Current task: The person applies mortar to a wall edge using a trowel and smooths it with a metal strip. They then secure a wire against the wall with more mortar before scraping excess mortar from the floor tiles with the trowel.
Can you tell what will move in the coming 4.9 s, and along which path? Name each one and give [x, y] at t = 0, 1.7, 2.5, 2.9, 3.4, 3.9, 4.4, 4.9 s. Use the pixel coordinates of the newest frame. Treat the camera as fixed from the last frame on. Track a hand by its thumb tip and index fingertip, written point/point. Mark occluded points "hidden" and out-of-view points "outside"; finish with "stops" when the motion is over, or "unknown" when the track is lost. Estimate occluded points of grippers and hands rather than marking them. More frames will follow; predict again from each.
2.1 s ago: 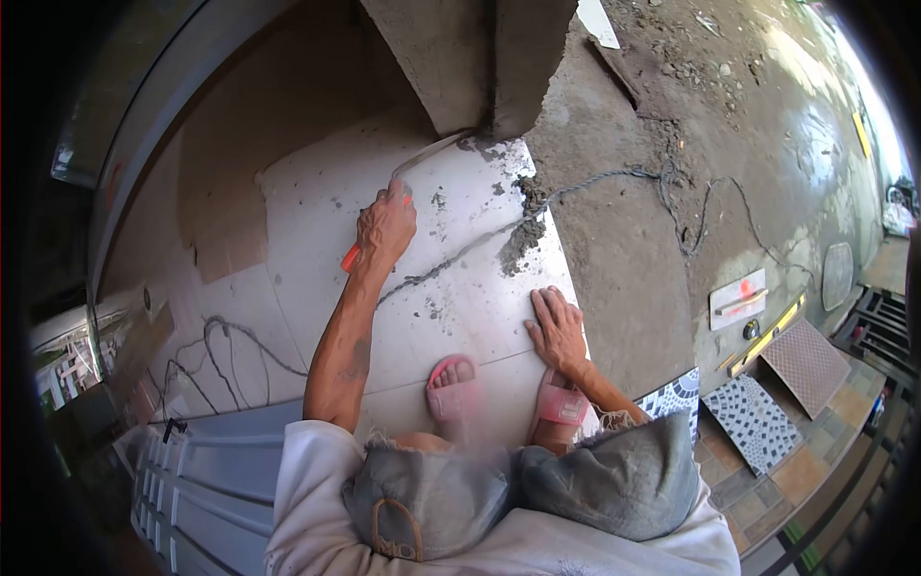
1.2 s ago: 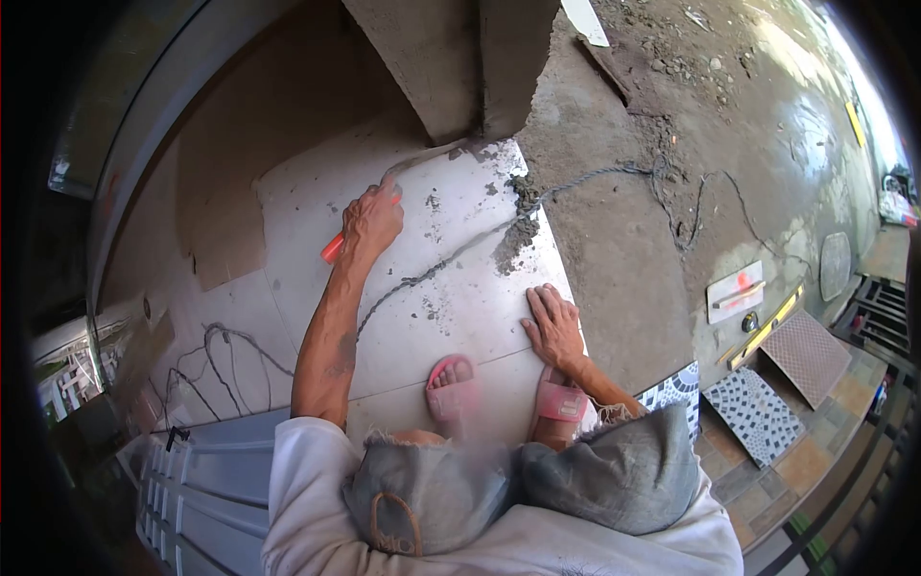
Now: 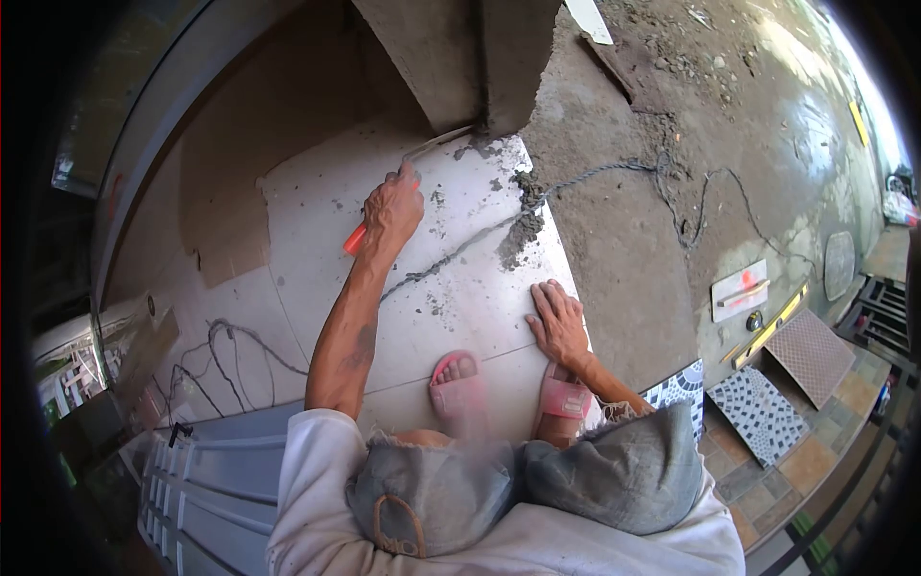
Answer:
orange-handled metal trowel: [407, 163] [495, 205] [493, 202] [478, 207] [383, 195] [420, 194] [423, 188] [407, 231]
long twisted gray wire: [486, 232] [486, 232] [486, 232] [486, 232] [486, 232] [489, 233] [511, 277] [524, 292]
left hand: [414, 190]/[407, 175] [485, 196]/[488, 215] [485, 192]/[489, 209] [475, 204]/[481, 224] [396, 228]/[380, 209] [431, 226]/[417, 205] [443, 219]/[428, 202] [419, 244]/[402, 246]
right hand: [531, 320]/[537, 288] [531, 319]/[537, 288] [532, 319]/[537, 288] [532, 320]/[537, 289] [495, 249]/[481, 215] [498, 245]/[490, 226] [522, 285]/[513, 264] [534, 301]/[525, 279]

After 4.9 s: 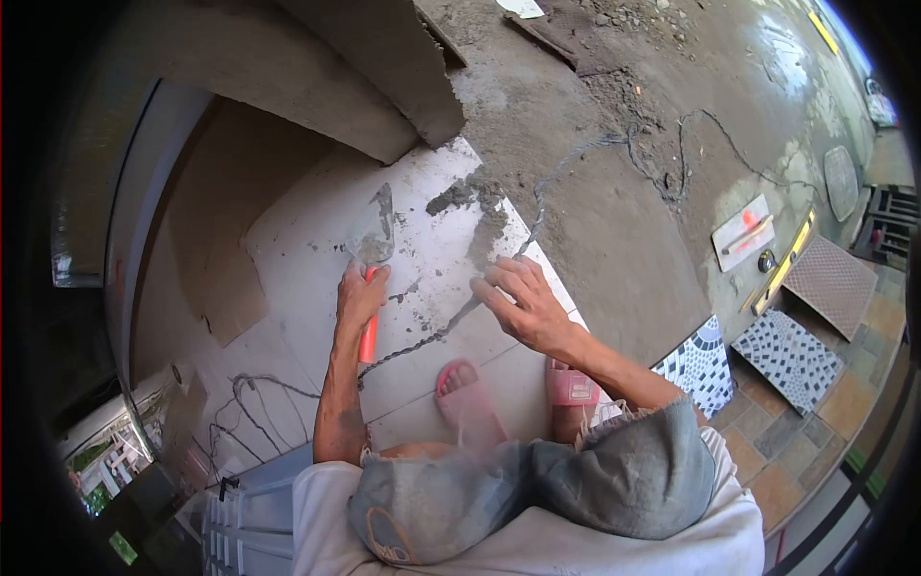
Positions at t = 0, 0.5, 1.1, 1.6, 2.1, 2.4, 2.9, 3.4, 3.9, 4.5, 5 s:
orange-handled metal trowel: [373, 259] [486, 227] [305, 332] [435, 309] [523, 241] [527, 206] [501, 328] [442, 321] [439, 234] [425, 214] [429, 202]
long twisted gray wire: [481, 297] [521, 240] [457, 237] [435, 217] [429, 213] [428, 210] [456, 217] [430, 195] stops
left hand: [387, 269]/[373, 274] [470, 258]/[455, 253] [349, 358]/[328, 355] [462, 328]/[443, 328] [529, 299]/[521, 289] [553, 241]/[538, 233] [501, 359]/[494, 349] [452, 346]/[445, 355] [430, 236]/[445, 257] [416, 220]/[431, 240] [414, 207]/[432, 229]
right hand: [496, 303]/[475, 284] [480, 300]/[471, 280] [473, 242]/[455, 233] [457, 234]/[447, 230] [443, 237]/[445, 236] [442, 228]/[438, 224] [473, 233]/[461, 224] [544, 259]/[548, 242] [533, 299]/[543, 274] [454, 158]/[447, 157] [451, 152]/[442, 148]

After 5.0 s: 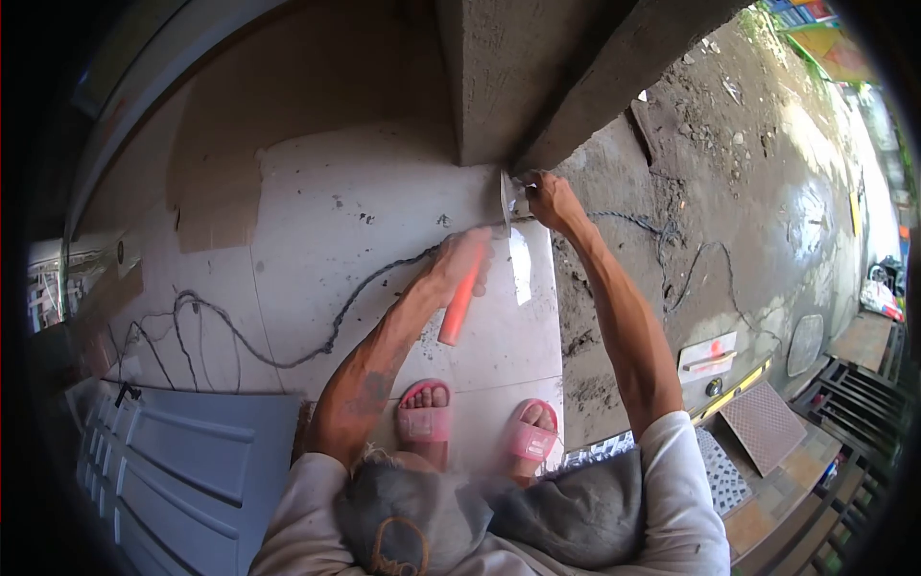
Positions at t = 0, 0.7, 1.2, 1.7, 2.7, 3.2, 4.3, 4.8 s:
orange-handled metal trowel: [501, 230] [503, 226] [504, 225] [517, 240] [467, 292] [454, 263] [479, 179] [432, 177]
left hand: [487, 229]/[488, 255] [492, 226]/[490, 251] [498, 221]/[493, 247] [506, 234]/[497, 266] [459, 285]/[453, 310] [466, 296]/[439, 284] [478, 210]/[461, 196] [456, 247]/[425, 233]
right hand: [532, 190]/[523, 180] [530, 193]/[520, 175] [530, 193]/[522, 173] [532, 196]/[520, 177] [526, 188]/[519, 175] [535, 300]/[549, 275] [533, 310]/[549, 285] [532, 310]/[548, 285]

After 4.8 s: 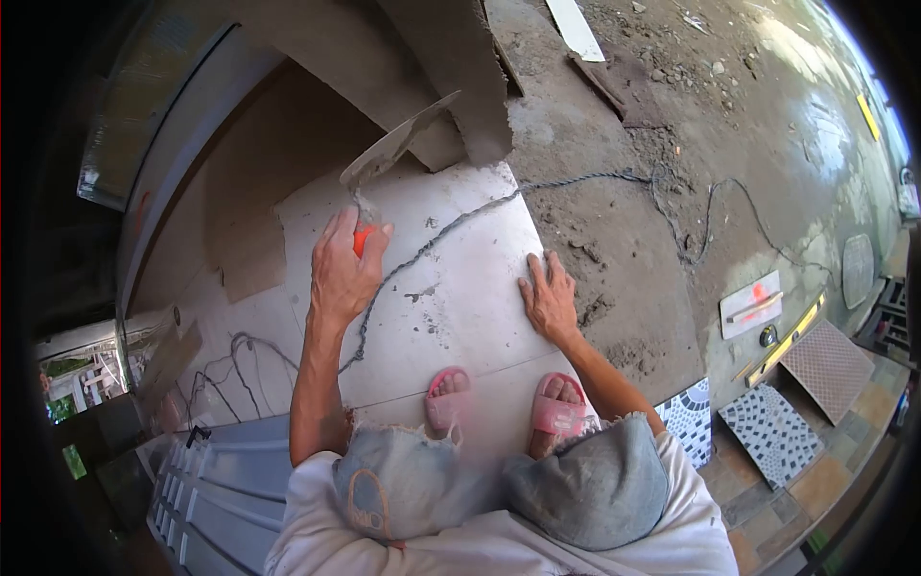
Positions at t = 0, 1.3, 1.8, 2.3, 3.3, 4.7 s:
orange-handled metal trowel: [360, 184] [476, 227] [478, 221] [476, 217] [474, 209] [467, 204]
left hand: [391, 231]/[370, 227] [470, 217]/[475, 241] [472, 212]/[475, 234] [469, 208]/[473, 231] [466, 199]/[470, 223] [460, 194]/[466, 219]

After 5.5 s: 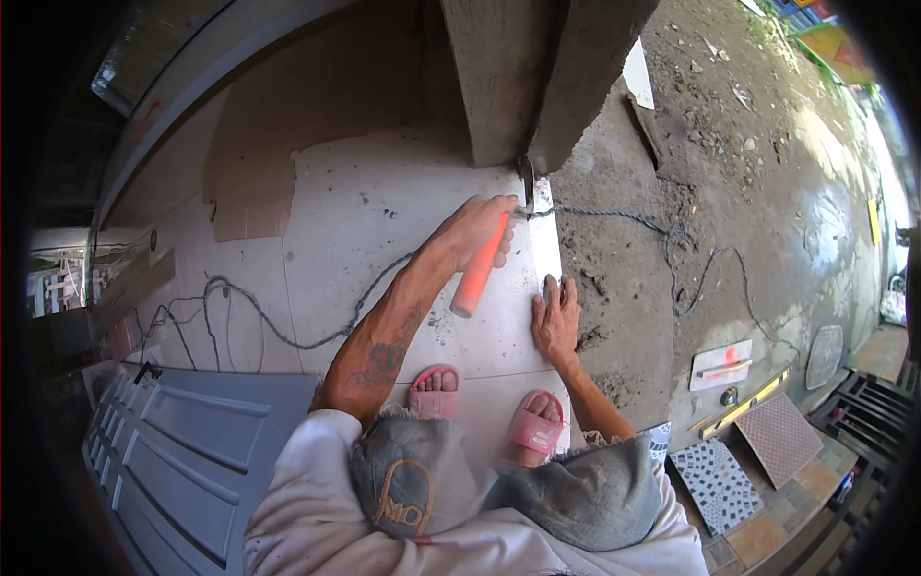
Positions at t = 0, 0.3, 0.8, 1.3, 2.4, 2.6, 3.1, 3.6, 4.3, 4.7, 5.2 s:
orange-handled metal trowel: [518, 213] [518, 213] [509, 253] [564, 309] [508, 242] [510, 241] [512, 236] [508, 241] [509, 234] [504, 234] [503, 224]
left hand: [516, 199]/[511, 225] [513, 197]/[509, 226] [502, 242]/[500, 267] [552, 295]/[552, 316] [503, 234]/[498, 253] [504, 232]/[499, 250] [506, 227]/[501, 244] [501, 232]/[498, 252] [504, 224]/[500, 245] [496, 225]/[493, 247] [497, 218]/[492, 239]

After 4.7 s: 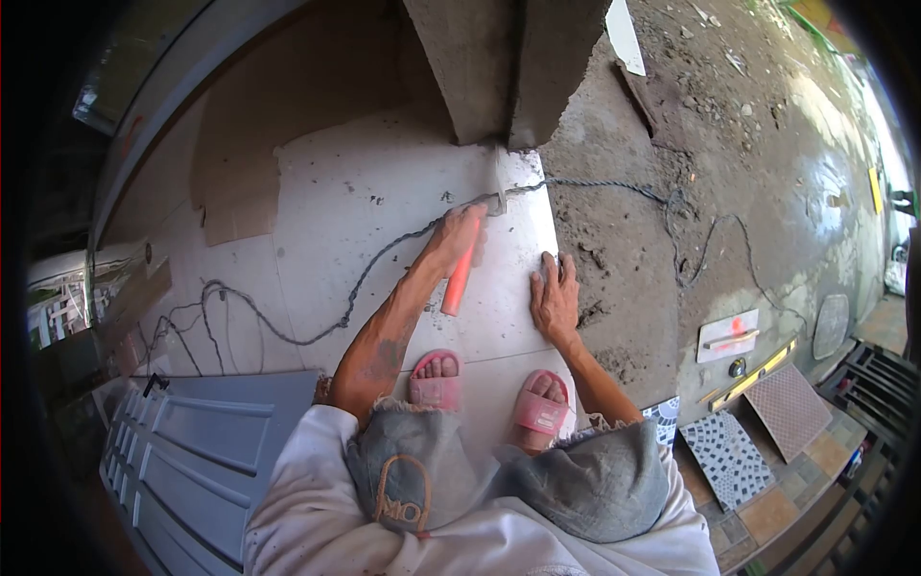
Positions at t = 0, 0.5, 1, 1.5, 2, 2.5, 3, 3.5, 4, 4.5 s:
orange-handled metal trowel: [492, 212] [491, 201] [564, 266] [391, 194] [407, 172] [467, 220] [473, 217] [422, 170] [426, 161] [426, 159]
long twisted gray wire: [492, 196] [492, 196] [492, 196] [492, 196] [515, 226] [511, 264] [509, 279] [514, 261] stops
left hand: [484, 204]/[482, 227] [484, 196]/[481, 218] [551, 254]/[544, 274] [400, 225]/[384, 209] [420, 204]/[408, 186] [467, 246]/[460, 223] [468, 251]/[456, 239] [429, 196]/[422, 183] [430, 192]/[425, 176] [429, 189]/[425, 173]
right hand: [536, 277]/[548, 255] [536, 277]/[548, 255] [535, 282]/[547, 258] [525, 252]/[535, 221] [530, 237]/[525, 219] [536, 260]/[535, 250] [535, 271]/[537, 259] [529, 271]/[535, 249] stops

